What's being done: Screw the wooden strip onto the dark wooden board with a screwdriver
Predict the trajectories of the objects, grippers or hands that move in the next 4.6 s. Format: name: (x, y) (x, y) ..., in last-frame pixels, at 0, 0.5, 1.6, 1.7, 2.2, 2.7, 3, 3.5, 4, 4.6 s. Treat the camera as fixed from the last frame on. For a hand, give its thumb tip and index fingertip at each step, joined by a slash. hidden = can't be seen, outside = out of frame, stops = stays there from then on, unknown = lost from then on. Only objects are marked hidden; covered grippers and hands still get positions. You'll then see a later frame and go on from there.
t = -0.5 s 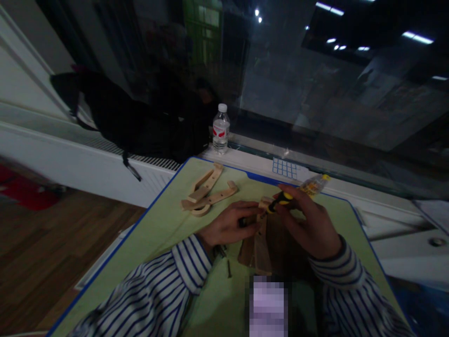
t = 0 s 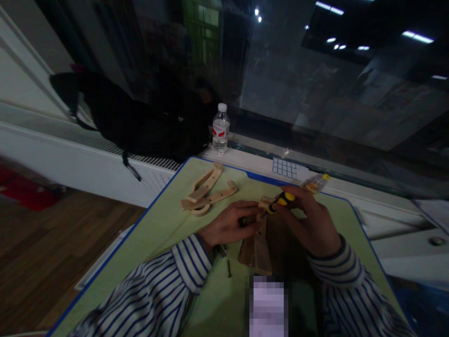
left hand: (260, 228)/(270, 213) (260, 227)/(268, 213) (274, 213)/(270, 206) (274, 211)/(270, 208) (273, 214)/(271, 207) (271, 213)/(271, 209) (273, 214)/(271, 209) (271, 213)/(272, 210) stops
right hand: (278, 209)/(280, 191) (280, 211)/(279, 187) (280, 209)/(275, 187) (280, 208)/(275, 185) (286, 200)/(277, 188) (281, 201)/(278, 189) (281, 202)/(279, 191) (281, 207)/(275, 189) stops

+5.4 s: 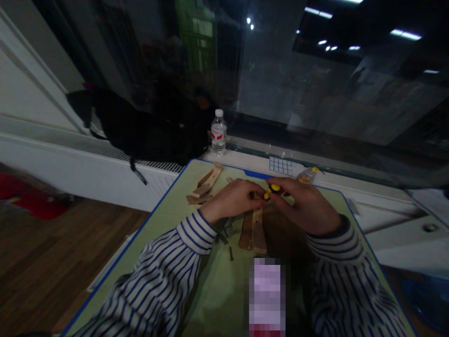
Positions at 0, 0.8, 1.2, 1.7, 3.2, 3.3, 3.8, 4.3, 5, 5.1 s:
left hand: (265, 202)/(267, 201) (265, 202)/(267, 201) (268, 205)/(266, 200) (263, 202)/(267, 202) (265, 202)/(267, 201) (265, 202)/(268, 200) (257, 203)/(260, 204) (256, 203)/(258, 204) (268, 204)/(266, 202) (267, 203)/(265, 203)
right hand: (274, 196)/(266, 182) (271, 198)/(267, 179) (271, 196)/(270, 186) (272, 198)/(267, 179) (273, 195)/(269, 183) (273, 195)/(269, 183) (272, 195)/(271, 184) (270, 196)/(273, 186) (270, 195)/(270, 174) (272, 194)/(269, 176)

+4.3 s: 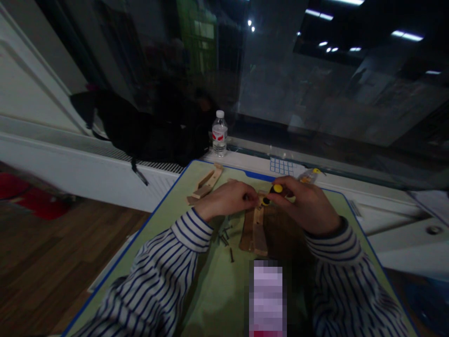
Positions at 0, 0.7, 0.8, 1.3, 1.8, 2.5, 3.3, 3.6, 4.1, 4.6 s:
left hand: (256, 203)/(258, 205) (268, 204)/(266, 203) (267, 204)/(265, 203) (266, 204)/(266, 201) (265, 202)/(267, 204) (265, 204)/(267, 200) (266, 205)/(268, 201) (266, 203)/(265, 200) stops
right hand: (270, 196)/(274, 186) (270, 195)/(270, 174) (272, 195)/(269, 176) (270, 192)/(272, 182) (272, 195)/(268, 177) (270, 192)/(273, 182) (271, 192)/(269, 181) (268, 193)/(268, 182) (272, 192)/(265, 178) (271, 192)/(268, 182)

